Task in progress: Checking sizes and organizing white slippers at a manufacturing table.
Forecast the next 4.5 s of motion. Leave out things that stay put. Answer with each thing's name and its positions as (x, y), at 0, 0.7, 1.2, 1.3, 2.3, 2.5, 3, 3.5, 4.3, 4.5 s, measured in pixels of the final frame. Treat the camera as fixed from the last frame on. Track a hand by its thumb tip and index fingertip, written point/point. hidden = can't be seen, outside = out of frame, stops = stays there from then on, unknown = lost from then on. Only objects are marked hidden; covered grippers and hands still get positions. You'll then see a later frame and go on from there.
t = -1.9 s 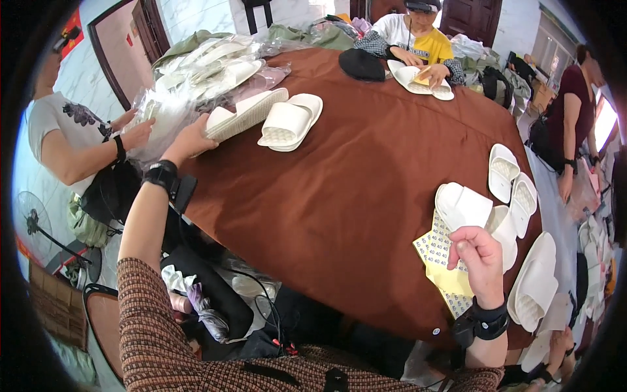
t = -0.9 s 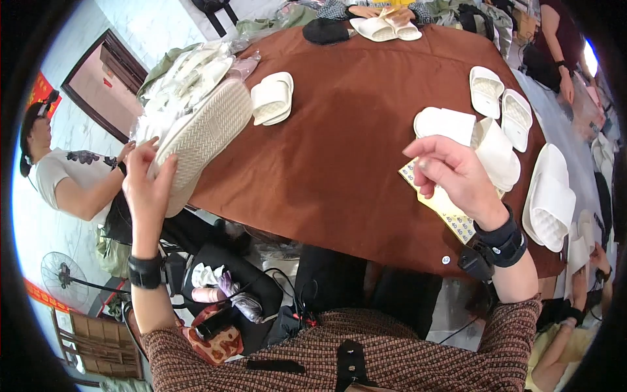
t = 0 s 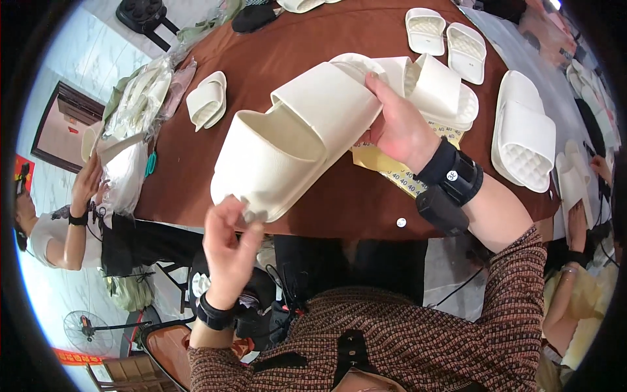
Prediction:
white slipper with size 45 sticker: (269, 162) (241, 192) (237, 164) (250, 158) (253, 168) stops
white slipper with size 42 sticker: (331, 103) (335, 111) (331, 129) (326, 133) (313, 151) stops
left hand: (255, 227)/(239, 204) (169, 174)/(169, 166) (206, 112)/(203, 103) (237, 95)/(232, 88) (287, 205)/(273, 181) (297, 212)/(291, 186) (305, 211)/(306, 191) (309, 206)/(308, 193) stops
right hand: (370, 73)/(343, 82) (394, 47)/(374, 56) (341, 41)/(330, 56) (319, 39)/(310, 58) (328, 189)/(322, 167) (323, 189)/(314, 169) (329, 168)/(313, 155) stops

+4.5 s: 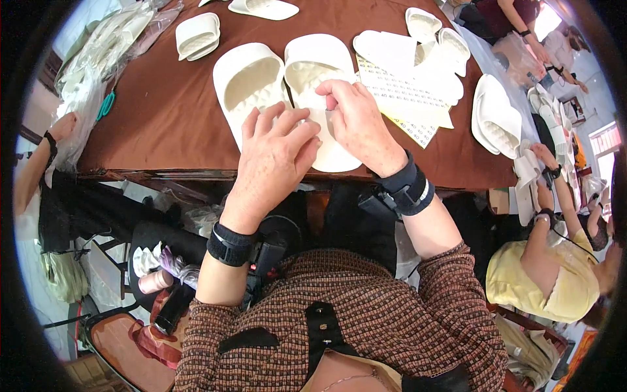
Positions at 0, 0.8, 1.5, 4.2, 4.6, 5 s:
right hand: (336, 108)/(323, 93) (336, 108)/(322, 92) (335, 109)/(319, 94) (345, 115)/(339, 104) stops

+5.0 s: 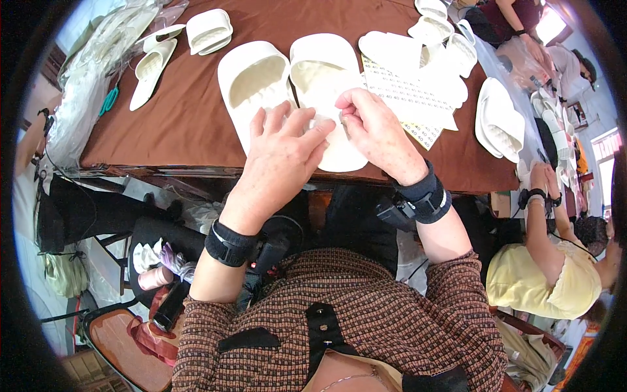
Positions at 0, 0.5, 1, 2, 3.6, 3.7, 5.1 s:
right hand: (350, 115)/(344, 104) (348, 113)/(343, 104) (356, 114)/(347, 100) (362, 120)/(352, 117) (360, 118)/(351, 115) stops

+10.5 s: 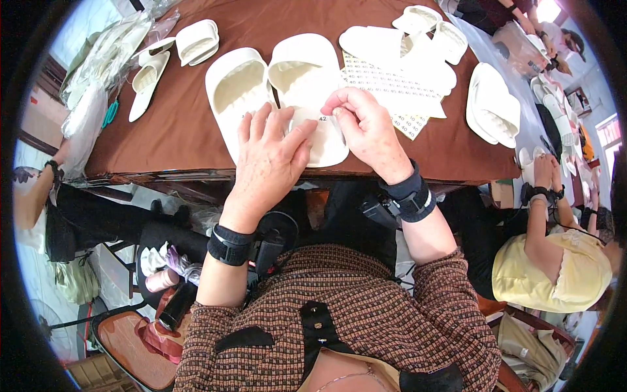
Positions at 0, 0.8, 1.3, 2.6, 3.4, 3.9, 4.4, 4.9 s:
white slipper with size 45 sticker: (242, 102) (245, 112) (251, 115) (231, 139) (490, 17) (487, 78) (501, 88) (501, 88)
white slipper with size 42 sticker: (308, 95) (308, 95) (311, 99) (309, 133) (509, 68) (498, 90) (509, 102) (509, 102)
white slipper with size 45 sticker: (196, 40) (196, 40) (196, 40) (196, 40) (196, 40) (196, 45) (228, 88) (241, 123)
left hand: (301, 142)/(311, 123) (222, 86)/(223, 63) (224, 95)/(227, 66) (242, 171)/(219, 133) (179, 54)/(181, 62) (185, 61)/(189, 63) (170, 126)/(184, 103) (201, 81)/(214, 78)
right hand: (339, 111)/(331, 105) (342, 59)/(335, 45) (292, 62)/(294, 42) (334, 119)/(316, 114) (525, 90)/(517, 81) (486, 97)/(478, 92) (368, 44)/(350, 44) (312, 126)/(304, 97)

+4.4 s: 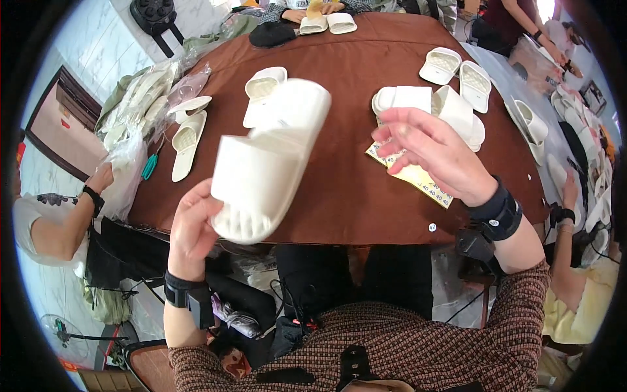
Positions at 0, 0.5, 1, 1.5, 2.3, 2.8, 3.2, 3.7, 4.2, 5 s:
white slipper with size 45 sticker: (269, 165) (285, 199) (291, 181) (291, 181) (286, 189) (295, 195) (295, 179) stops
white slipper with size 40 sticker: (263, 92) (263, 92) (263, 99) (284, 75) (351, 166) stops
left hand: (217, 202)/(228, 178) (242, 156)/(254, 151) (252, 100)/(254, 94) (271, 71)/(270, 82) (261, 175)/(259, 139) (279, 195)/(279, 154) (326, 242)/(340, 212) (336, 239)/(356, 212) (339, 238)/(357, 213) (342, 239)/(358, 213)
right hand: (400, 125)/(382, 121) (353, 204)/(343, 173) (363, 212)/(352, 193) (367, 184)/(363, 142) (369, 155)/(361, 127) (377, 148)/(368, 129) (376, 178)/(364, 170) (378, 186)/(367, 171) (376, 180)/(367, 167) (377, 180)/(365, 167)

